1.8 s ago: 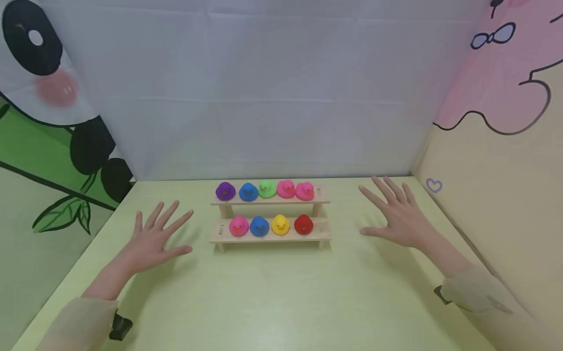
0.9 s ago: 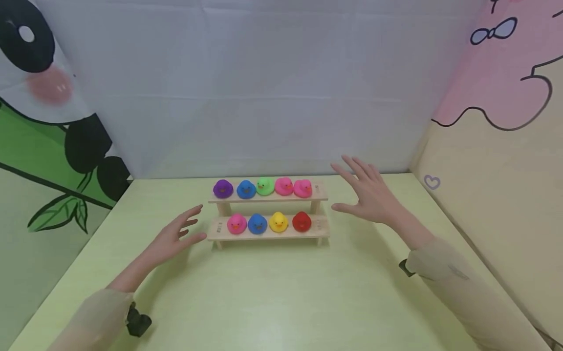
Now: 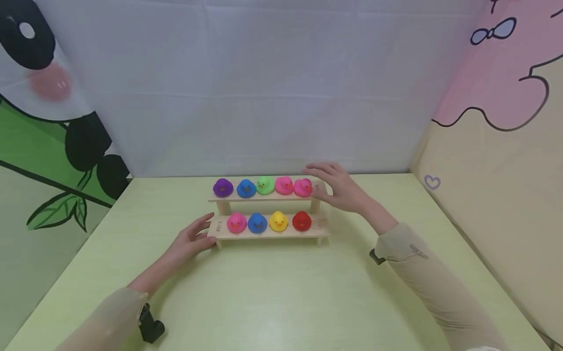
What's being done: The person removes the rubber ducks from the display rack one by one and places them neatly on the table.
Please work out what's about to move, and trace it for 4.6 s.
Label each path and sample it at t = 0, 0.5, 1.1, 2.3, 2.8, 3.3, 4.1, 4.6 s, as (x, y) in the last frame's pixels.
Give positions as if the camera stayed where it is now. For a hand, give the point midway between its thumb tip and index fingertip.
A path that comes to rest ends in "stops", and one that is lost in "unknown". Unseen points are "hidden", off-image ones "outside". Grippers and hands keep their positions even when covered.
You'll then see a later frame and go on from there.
pink rubber duck: (303, 187) (303, 188) (304, 187) (333, 170) (337, 184) (336, 198) (336, 203) (336, 204)
right hand: (300, 182) (298, 184) (298, 185) (328, 169) (331, 183) (329, 196) stops

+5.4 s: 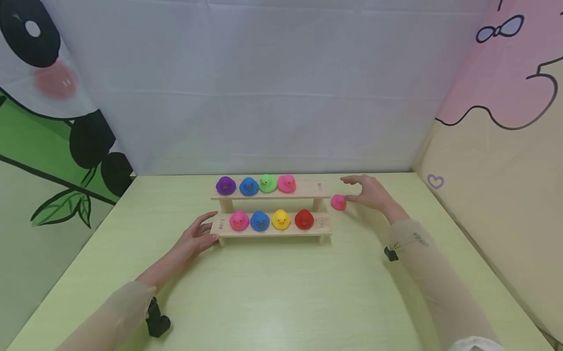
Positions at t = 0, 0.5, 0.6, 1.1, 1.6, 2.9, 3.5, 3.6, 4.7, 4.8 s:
pink rubber duck: (287, 184) (287, 184) (287, 184) (287, 184) (287, 184) (287, 183) (290, 183) (291, 183) (321, 180) (326, 178)
right hand: (335, 189) (330, 175) (328, 173) (306, 168) (287, 175) (279, 183) (281, 182) (283, 182) (315, 177) (320, 176)

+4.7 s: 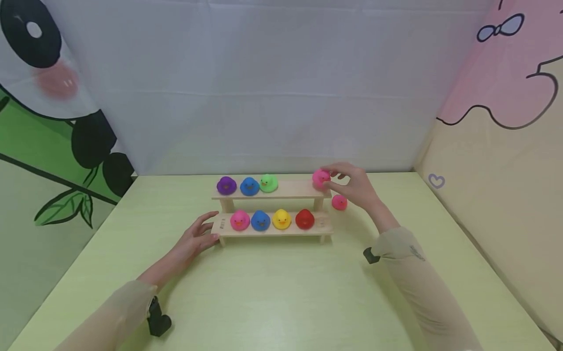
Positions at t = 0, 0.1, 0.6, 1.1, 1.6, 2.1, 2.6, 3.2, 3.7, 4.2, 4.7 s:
pink rubber duck: (321, 179) (326, 178) (347, 180) (356, 186) (359, 197) (358, 201) stops
right hand: (315, 177) (320, 175) (340, 179) (349, 186) (351, 195) (350, 199) (350, 199) (350, 200) (349, 198) (341, 184) (322, 173)

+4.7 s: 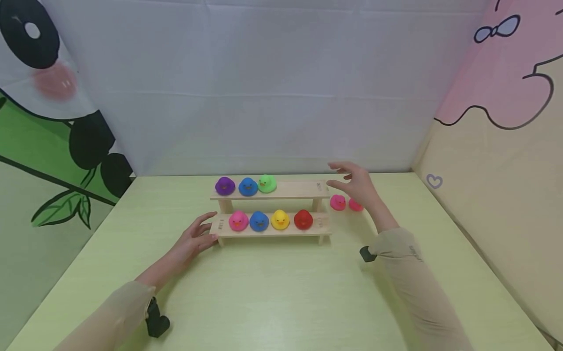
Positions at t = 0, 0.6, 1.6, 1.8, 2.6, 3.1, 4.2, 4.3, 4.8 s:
green rubber duck: (267, 183) (267, 183) (268, 182) (268, 183) (267, 184) (267, 185) (324, 175) (330, 175) (354, 175)
right hand: (320, 174) (289, 168) (254, 178) (254, 180) (256, 181) (255, 184) (318, 173) (323, 173) (347, 172)

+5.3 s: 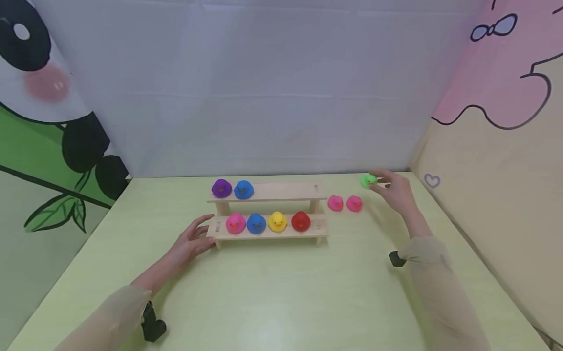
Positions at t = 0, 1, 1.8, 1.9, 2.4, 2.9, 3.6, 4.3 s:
green rubber duck: (369, 180) (376, 195) (375, 204) stops
right hand: (362, 179) (369, 193) (369, 201) (369, 202) (369, 201) (368, 199) (340, 171) (267, 165)

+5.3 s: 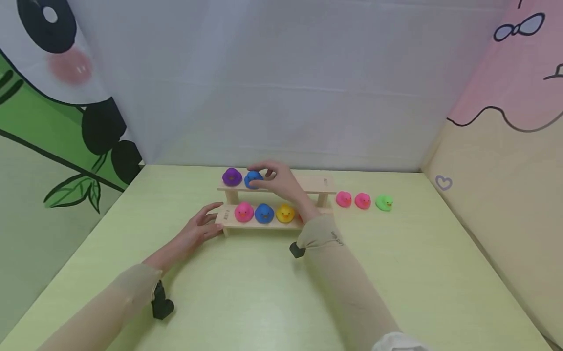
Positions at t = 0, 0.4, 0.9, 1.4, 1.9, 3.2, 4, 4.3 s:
blue rubber duck: (253, 179) (259, 175) (260, 174) (272, 164) (291, 173) (347, 195) (348, 218) (348, 223)
right hand: (242, 176) (249, 170) (251, 168) (265, 160) (283, 170) (342, 194) (341, 217) (341, 222)

